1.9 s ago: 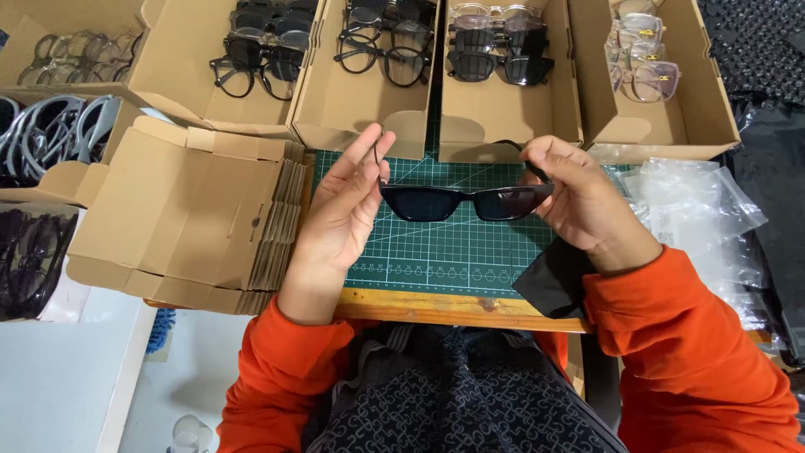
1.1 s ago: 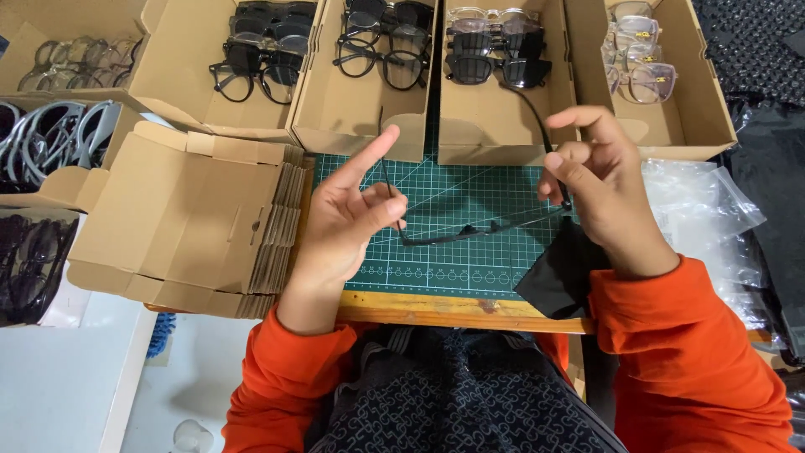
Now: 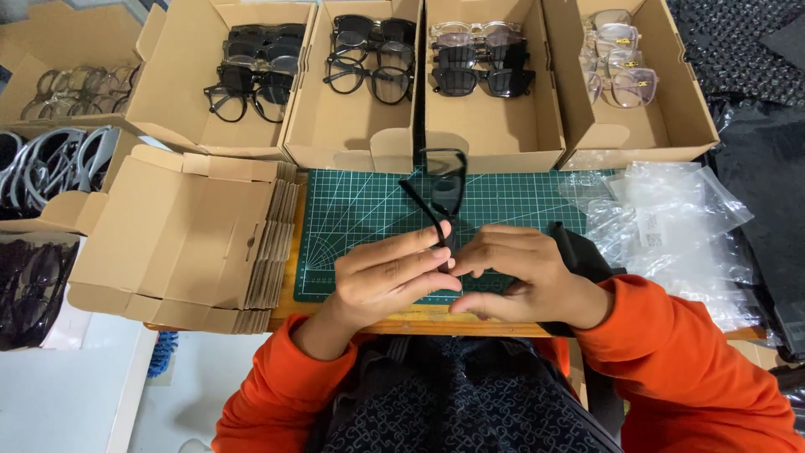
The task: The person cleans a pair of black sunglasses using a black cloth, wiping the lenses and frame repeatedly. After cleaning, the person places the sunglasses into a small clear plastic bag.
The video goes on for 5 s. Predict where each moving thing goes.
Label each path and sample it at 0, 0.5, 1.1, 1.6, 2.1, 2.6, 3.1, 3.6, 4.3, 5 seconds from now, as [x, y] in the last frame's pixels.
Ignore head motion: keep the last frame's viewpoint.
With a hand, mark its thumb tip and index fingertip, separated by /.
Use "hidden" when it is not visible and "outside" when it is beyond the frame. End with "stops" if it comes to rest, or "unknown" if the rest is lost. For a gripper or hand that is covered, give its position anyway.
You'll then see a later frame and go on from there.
black sunglasses: [443, 208] [436, 223] [460, 252] [455, 237] [445, 209] [436, 209] [449, 235] [438, 241] [444, 259] [425, 248]
black cleaning cloth: [582, 255] [582, 255] [582, 255] [582, 255] [546, 268] [558, 195] [504, 234] [472, 249] [472, 273] [477, 266]
left hand: [457, 271]/[447, 250] [436, 258]/[432, 262] [412, 226]/[421, 208] [410, 226]/[409, 208] [400, 224]/[393, 209] [375, 223]/[366, 215] [407, 271]/[401, 269] [382, 284]/[378, 281] [397, 281]/[394, 272] [361, 276]/[364, 268]
right hand: [447, 306]/[446, 275] [460, 274]/[467, 244] [536, 271]/[533, 257] [564, 287]/[531, 224] [537, 245]/[538, 239] [578, 164]/[564, 200] [541, 205]/[517, 212] [477, 248]/[524, 210] [515, 217]/[501, 221] [504, 285]/[520, 191]

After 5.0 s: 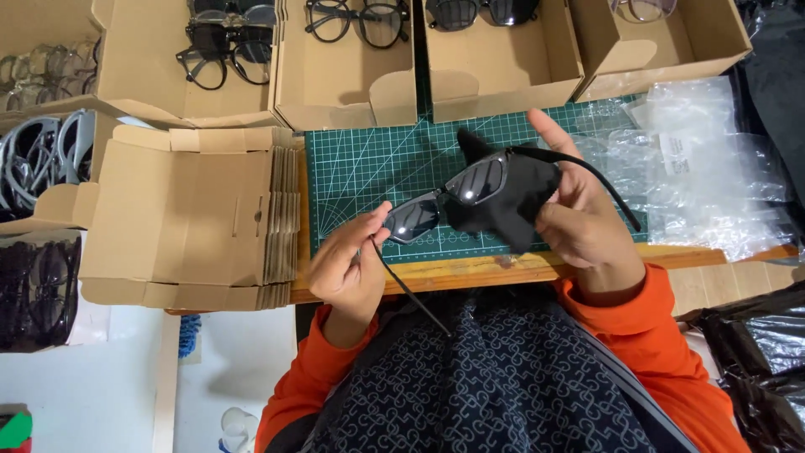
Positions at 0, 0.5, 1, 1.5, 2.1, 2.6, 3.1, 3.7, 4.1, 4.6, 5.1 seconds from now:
black sunglasses: [444, 194] [481, 205] [488, 203] [485, 202] [494, 199] [486, 197] [488, 197] [487, 200] [482, 202] stops
black cleaning cloth: [509, 204] [529, 196] [512, 184] [501, 193] [517, 186] [520, 186] [533, 176] [529, 185] [525, 194] stops
left hand: [379, 232]/[382, 222] [434, 248]/[436, 248] [446, 246]/[442, 248] [435, 241]/[433, 244] [447, 243]/[443, 246] [439, 243]/[435, 246] [442, 242]/[438, 245] [444, 247]/[442, 247] [436, 238]/[434, 238] [443, 246]/[441, 245] [446, 250]/[442, 250]
right hand: [530, 224]/[540, 120] [531, 178]/[571, 110] [505, 200]/[545, 113] [506, 188]/[536, 116] [503, 198]/[535, 119] [523, 176]/[549, 126] [531, 169]/[556, 129] [508, 187]/[543, 134] [549, 193]/[532, 130] [508, 200]/[540, 120] [514, 202]/[527, 130]

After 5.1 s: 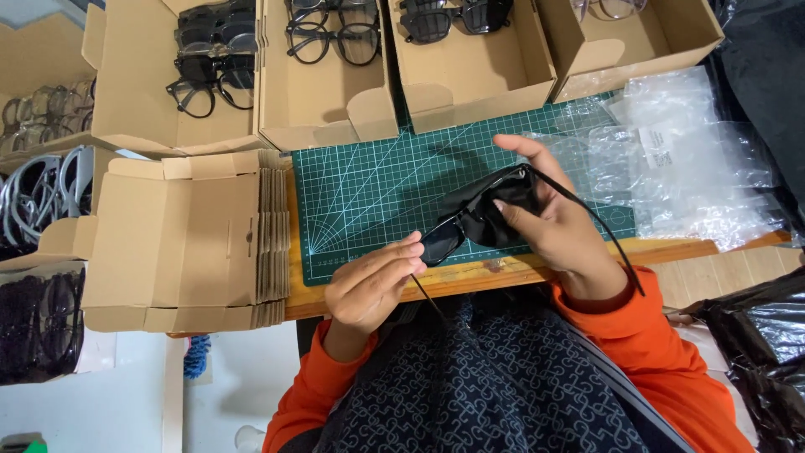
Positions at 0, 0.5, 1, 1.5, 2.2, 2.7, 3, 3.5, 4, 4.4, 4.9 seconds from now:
black cleaning cloth: [498, 206] [522, 194] [520, 196] [513, 205] [513, 205] [535, 189] [532, 193] stops
right hand: [495, 210]/[501, 139] [511, 194]/[535, 132] [507, 191]/[533, 128] [482, 219]/[497, 145] [484, 225]/[494, 153] [513, 183]/[540, 136] [512, 195]/[534, 136] [501, 201]/[526, 138] [496, 203]/[520, 138] [501, 199]/[525, 140] [498, 195]/[518, 146]

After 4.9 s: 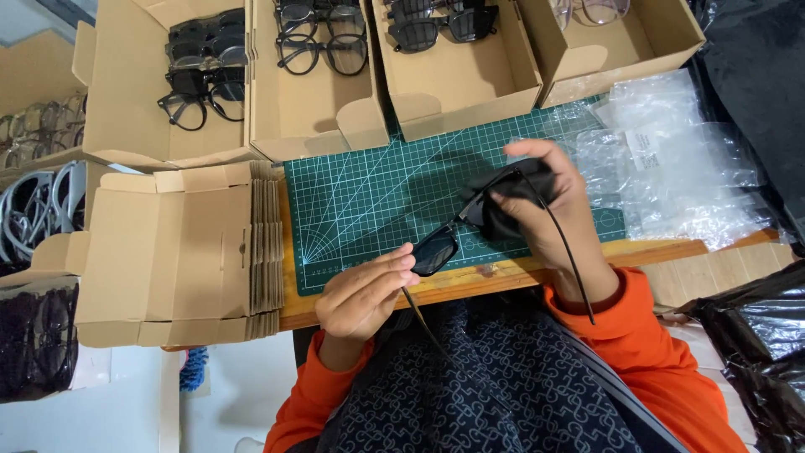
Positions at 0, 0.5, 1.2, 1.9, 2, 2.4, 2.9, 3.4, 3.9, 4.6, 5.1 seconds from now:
black sunglasses: [455, 223] [445, 214] [457, 190] [453, 197] [453, 198] [468, 197] [464, 190] [471, 193] stops
black cleaning cloth: [514, 199] [542, 171] [471, 229] [470, 229] [469, 230] [480, 228] [472, 228] [477, 233] stops
left hand: [418, 272]/[414, 275] [415, 270]/[409, 273] [429, 257]/[429, 256] [425, 272]/[438, 263] [425, 274]/[442, 267] [444, 271]/[463, 262] [449, 264]/[454, 255] [448, 266]/[459, 258] [456, 267]/[462, 260] [466, 257]/[469, 252] [464, 262]/[468, 254]
right hand: [486, 199]/[505, 150] [546, 151]/[553, 147] [467, 234]/[457, 227] [481, 208]/[534, 125] [479, 207]/[533, 125] [457, 230]/[515, 121] [483, 227]/[484, 151] [467, 222]/[527, 124] [469, 217]/[530, 121] [473, 213]/[500, 139] [458, 226]/[496, 133]

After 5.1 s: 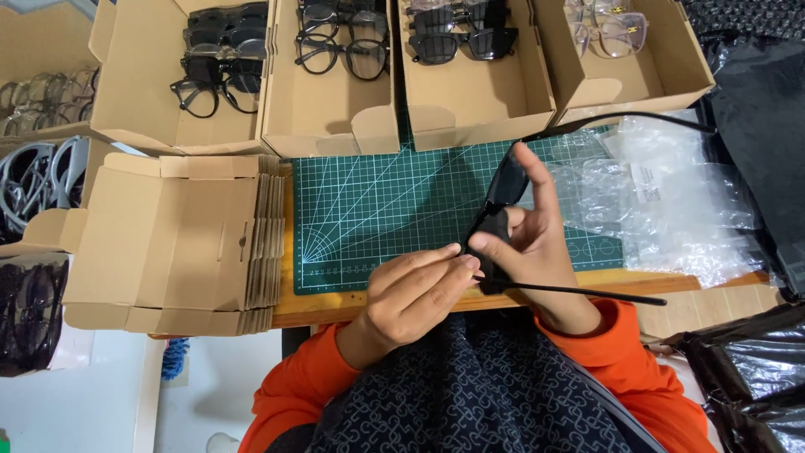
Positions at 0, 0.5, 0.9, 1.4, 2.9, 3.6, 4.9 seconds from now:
black sunglasses: [493, 206] [490, 211] [464, 223] [462, 246] [448, 266] [442, 260] [447, 267]
black cleaning cloth: [491, 247] [488, 252] [516, 255] [522, 196] [536, 209] [518, 209] [535, 211]
left hand: [474, 273]/[481, 266] [463, 268]/[471, 265] [403, 253]/[399, 240] [406, 266]/[398, 254] [401, 277]/[393, 269] [396, 281]/[389, 273] [403, 293]/[397, 278]
right hand: [469, 237]/[514, 149] [468, 238]/[492, 172] [500, 232]/[503, 231] [511, 216]/[524, 205] [527, 216]/[594, 190] [494, 210]/[562, 178] [524, 214]/[575, 154]

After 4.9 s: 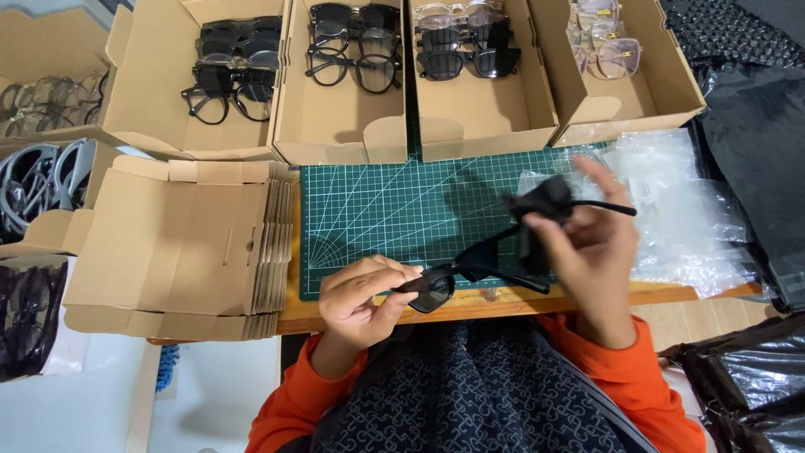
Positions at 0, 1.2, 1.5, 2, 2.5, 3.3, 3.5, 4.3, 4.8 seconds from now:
black sunglasses: [455, 268] [465, 229] [446, 234] [441, 232] [438, 236] [435, 236] [433, 238] [461, 266] [517, 272]
black cleaning cloth: [538, 216] [461, 267] [505, 248] [508, 238] [509, 244] [501, 248] [511, 246] [546, 274] [593, 248]
left hand: [412, 293]/[406, 279] [454, 281]/[447, 274] [467, 273]/[455, 268] [463, 272]/[454, 270] [465, 276]/[454, 275] [463, 281]/[454, 277] [461, 281]/[452, 280] [462, 322]/[420, 234] [457, 297]/[451, 275]
right hand: [528, 219]/[577, 163] [492, 290]/[492, 232] [526, 243]/[561, 165] [541, 231]/[574, 146] [532, 238]/[593, 143] [519, 250]/[585, 153] [537, 241]/[605, 144] [572, 261]/[542, 198] [621, 180]/[556, 154]

